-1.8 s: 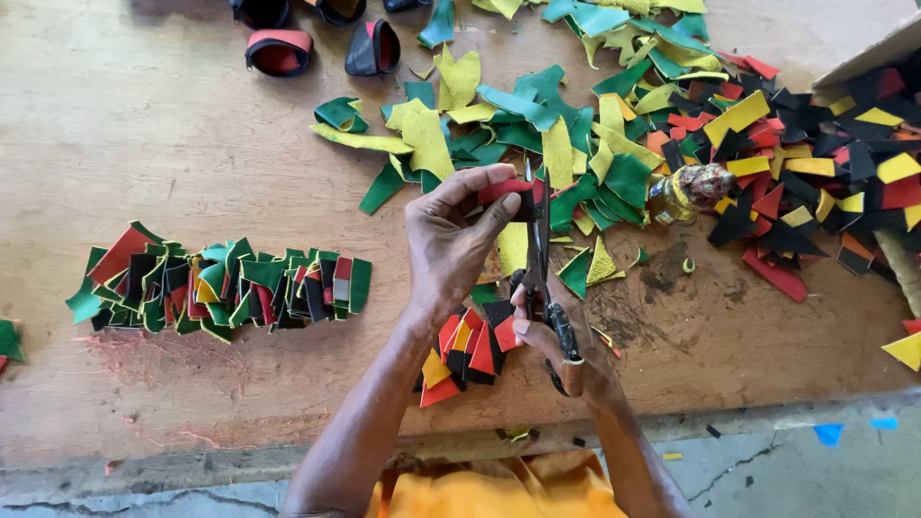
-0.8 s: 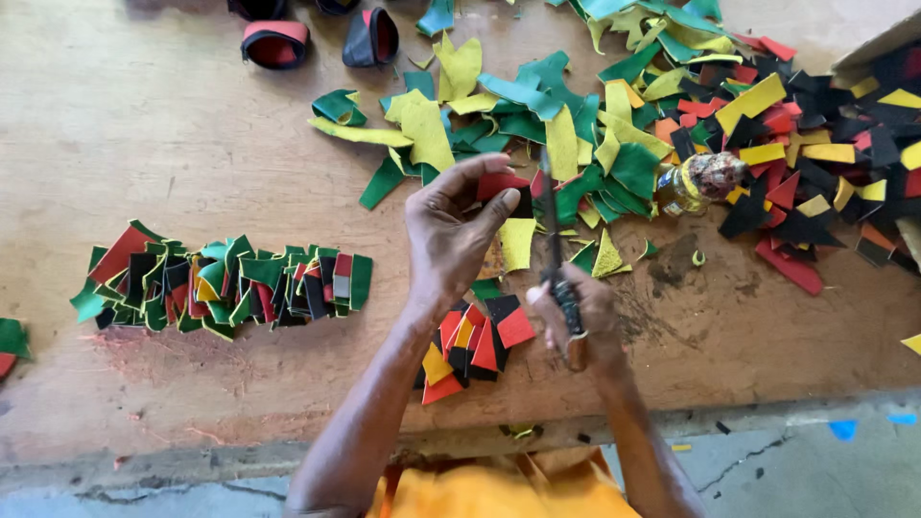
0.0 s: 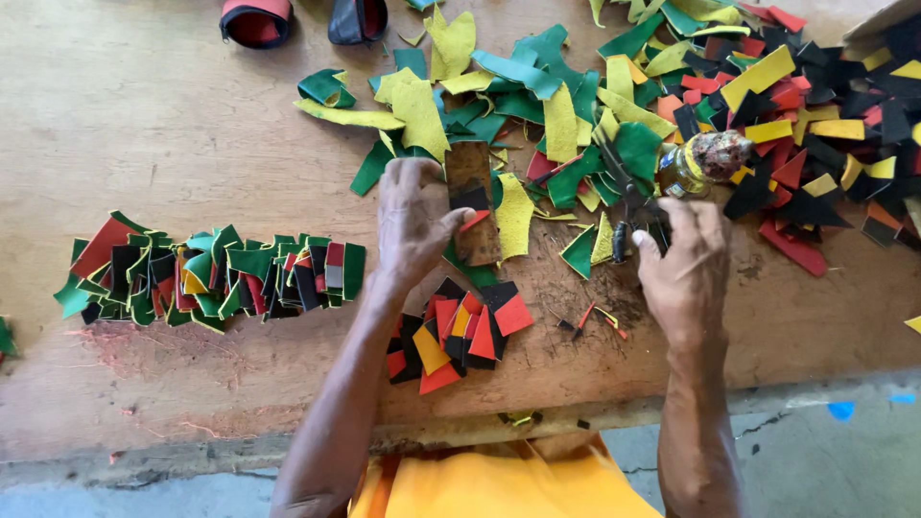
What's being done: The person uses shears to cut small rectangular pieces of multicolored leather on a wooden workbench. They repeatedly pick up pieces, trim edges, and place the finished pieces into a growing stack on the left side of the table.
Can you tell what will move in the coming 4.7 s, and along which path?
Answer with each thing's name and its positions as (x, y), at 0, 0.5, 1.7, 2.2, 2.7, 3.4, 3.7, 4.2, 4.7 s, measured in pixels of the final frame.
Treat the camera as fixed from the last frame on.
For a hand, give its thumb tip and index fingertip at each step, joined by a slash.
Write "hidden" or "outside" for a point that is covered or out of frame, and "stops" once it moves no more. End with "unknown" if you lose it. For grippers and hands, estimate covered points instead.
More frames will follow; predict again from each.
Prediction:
black and red leather piece: (472, 209) (467, 207) (467, 193) (468, 196) (459, 195) (452, 190) (450, 185) (434, 172) (438, 174)
small green leather triangle: (578, 252) (578, 252) (513, 209) (494, 206) (474, 187) stops
green scrap with yellow back: (571, 177) (571, 177) (571, 177) (571, 177) (571, 177) (536, 159) (565, 165) (523, 197) hidden
left hand: (468, 215)/(436, 174) (470, 224)/(446, 188) (457, 197)/(449, 192) (460, 203)/(456, 178) (459, 200)/(452, 183) (452, 195)/(445, 177) (448, 192)/(440, 176) (432, 177)/(424, 166) (432, 182)/(426, 167)
right hand: (639, 234)/(664, 203) (601, 262)/(609, 219) (524, 203)/(524, 183) (498, 201)/(497, 187) (604, 122)/(618, 99) (534, 181)/(550, 147) (553, 168)/(544, 155) (488, 204)/(515, 184) (585, 205)/(587, 180)

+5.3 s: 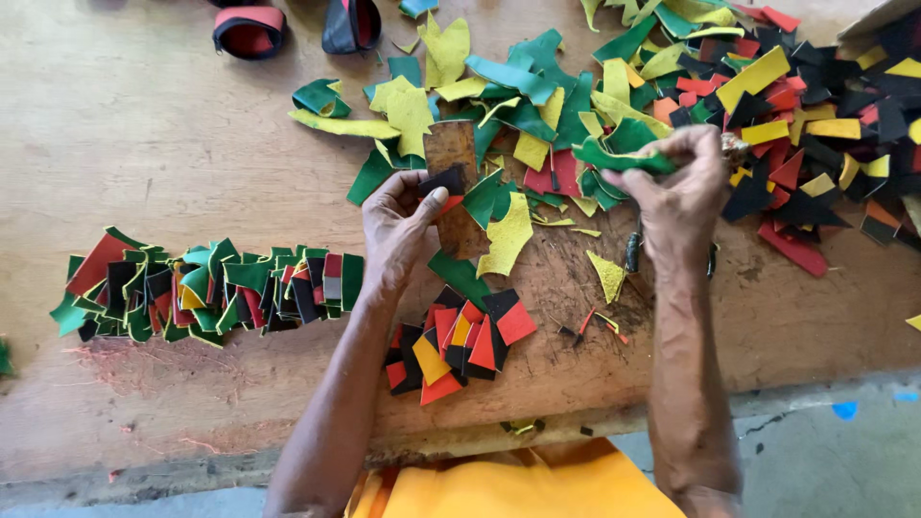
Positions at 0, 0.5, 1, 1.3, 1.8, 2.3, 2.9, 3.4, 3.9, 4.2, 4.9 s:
black and red leather piece: (446, 187) (449, 196) (426, 172) (434, 184) (436, 184) (425, 175) (445, 190) (449, 192) (456, 197) (458, 203) (464, 206)
notched green leather strip: (622, 158) (513, 171) (544, 148) (539, 147) (539, 147) (539, 147) (536, 150) (492, 188) (495, 208) (493, 216) (497, 206)
left hand: (443, 191)/(438, 179) (450, 202)/(441, 181) (423, 181)/(413, 165) (432, 188)/(421, 169) (434, 189)/(422, 168) (424, 182)/(411, 165) (442, 196)/(435, 179) (448, 197)/(439, 180) (454, 203)/(447, 183) (458, 210)/(455, 188) (462, 213)/(460, 194)
right hand: (635, 165)/(661, 149) (521, 194)/(536, 186) (547, 173)/(565, 142) (495, 210)/(508, 183) (559, 164)/(551, 157) (547, 211)/(556, 198) (547, 170)/(551, 166) (501, 215)/(508, 197) (497, 208)/(500, 209) (490, 214)/(503, 216) (503, 196)/(508, 182)

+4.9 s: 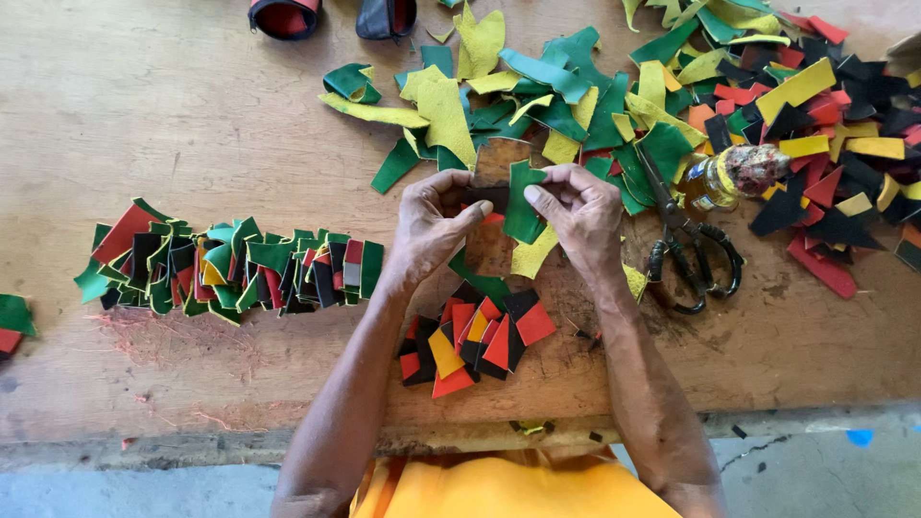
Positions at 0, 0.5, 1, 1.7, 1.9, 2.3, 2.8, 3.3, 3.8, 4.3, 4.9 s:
black and red leather piece: (489, 200) (476, 203) (476, 204) (459, 199) (461, 199) (463, 204) (476, 217) (478, 217) (478, 221) (476, 225) (468, 204)
notched green leather strip: (524, 201) (514, 201) (517, 202) (497, 194) (503, 197) (505, 207) (512, 212) (514, 212) (512, 212) (510, 217) (510, 203)
left hand: (488, 207)/(486, 187) (495, 212)/(485, 189) (495, 216)/(481, 190) (485, 206)/(467, 183) (487, 208)/(471, 183) (490, 210)/(474, 187) (488, 210)/(481, 191) (483, 217)/(482, 185) (484, 227)/(470, 205) (492, 219)/(481, 192) (497, 205)/(489, 185)
right hand: (530, 192)/(536, 178) (537, 182)/(524, 184) (522, 205)/(530, 189) (515, 216)/(512, 197) (510, 212)/(510, 202) (504, 216)/(509, 211) (513, 210)/(520, 202) (515, 210)/(520, 198) (515, 212)/(518, 199) (511, 216)/(526, 209) (505, 204)/(519, 196)

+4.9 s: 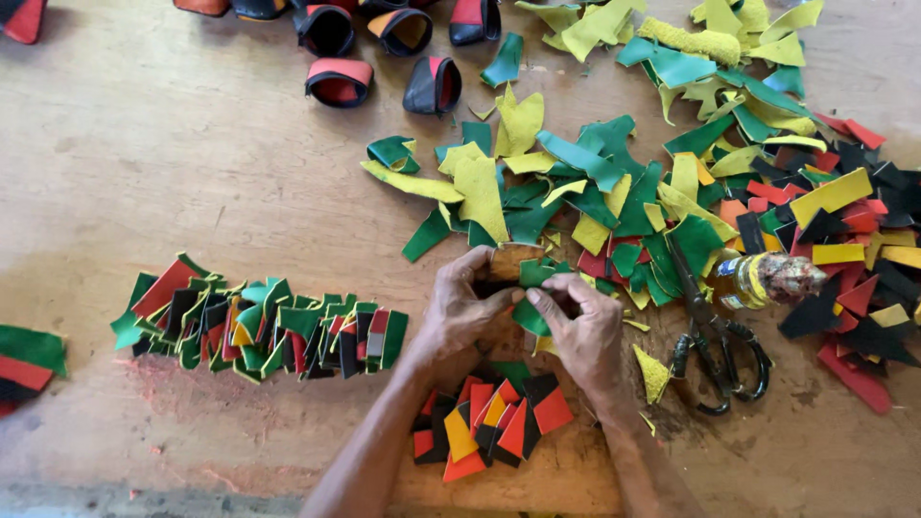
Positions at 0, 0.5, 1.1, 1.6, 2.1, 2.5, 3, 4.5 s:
black and red leather piece: (494, 289) (490, 269) (470, 231) (463, 240) (468, 247) (471, 250) (476, 259) (483, 267)
notched green leather strip: (537, 295) (532, 268) (511, 226) (503, 235) (508, 241) (509, 246) (515, 253) (520, 265)
large yellow leather scrap: (479, 191) (479, 191) (479, 191) (479, 191) (524, 200) (568, 190) (554, 219) (512, 197)
left hand: (523, 293)/(516, 272) (519, 270)/(510, 256) (497, 223)/(491, 206) (489, 229)/(465, 192) (494, 236)/(460, 191) (497, 241)/(471, 195) (501, 249)/(485, 216) (508, 263)/(501, 236)
right hand: (531, 291)/(546, 284) (541, 271)/(547, 261) (546, 235)/(548, 210) (517, 145)/(514, 99) (515, 171)/(517, 126) (572, 163)/(577, 126) (554, 190)/(557, 160) (650, 197)/(689, 159)

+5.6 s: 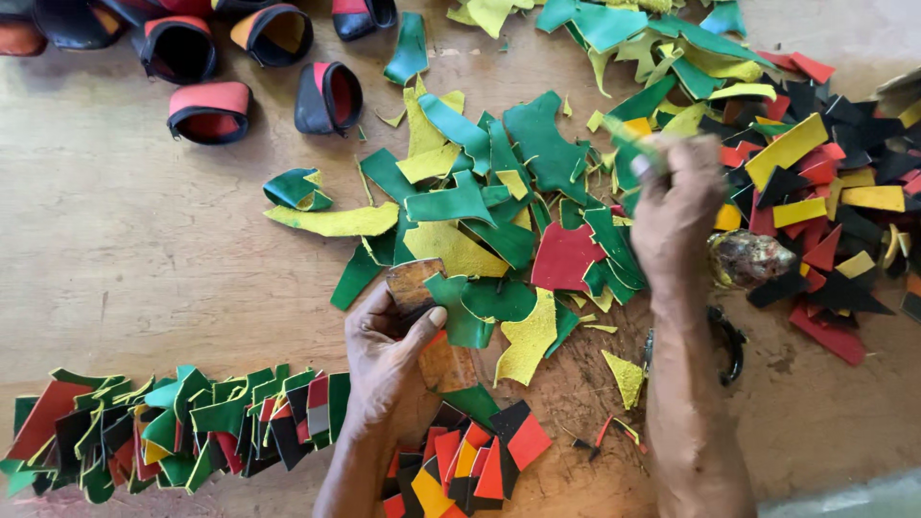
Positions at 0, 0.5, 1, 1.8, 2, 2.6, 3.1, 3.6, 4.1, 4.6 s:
black and red leather piece: (414, 319) (418, 321) (416, 318) (415, 320) (417, 319) (417, 318) (430, 334) (429, 330) (425, 322) (456, 327)
curved dark green leather scrap: hidden (579, 205) (506, 248) (499, 256) stops
square green leather piece: hidden hidden hidden hidden hidden (525, 281) (499, 323) (514, 309) (509, 288) (510, 311)
left hand: (442, 314)/(434, 276) (443, 315)/(435, 277) (443, 312)/(432, 272) (435, 308)/(425, 275) (440, 307)/(428, 275) (445, 309)/(434, 282) (459, 322)/(455, 291) (452, 323)/(443, 289) (440, 322)/(427, 275) (457, 327)/(451, 289)
right hand: (639, 156)/(646, 148) (576, 127)/(569, 120) (512, 258)/(527, 207) (523, 178)/(540, 183) (505, 138)/(554, 100) (548, 266)/(541, 243) (496, 315)/(501, 286) (509, 300)/(512, 278) (541, 283)/(530, 250) (509, 298)/(508, 275)

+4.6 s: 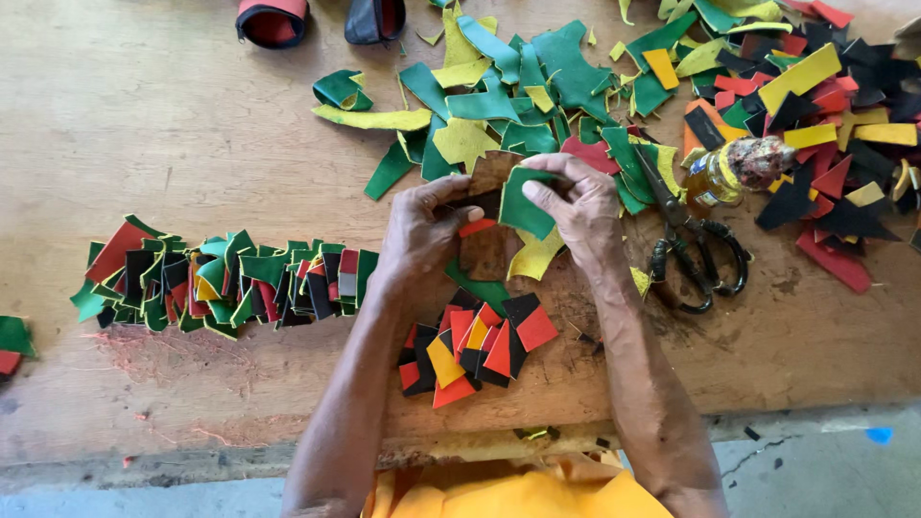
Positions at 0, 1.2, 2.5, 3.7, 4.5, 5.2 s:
black-handled metal shears: (676, 216) (676, 216) (676, 216) (676, 216) (709, 237) (591, 276)
black and red leather piece: (478, 213) (476, 219) (472, 218) (489, 217) (481, 190) (525, 178)
square green leather piece: (528, 203) (536, 207) (525, 215) (539, 208) (539, 176) (589, 164)
left hand: (479, 211)/(476, 178) (483, 217)/(474, 194) (474, 216)/(472, 187) (526, 226)/(529, 194) (524, 193)/(521, 154) (571, 188)/(570, 139)
right hand: (528, 189)/(529, 168) (554, 171)/(541, 159) (537, 221)/(529, 168) (641, 247)/(661, 224) (694, 280)/(704, 261) (566, 323)/(582, 306)

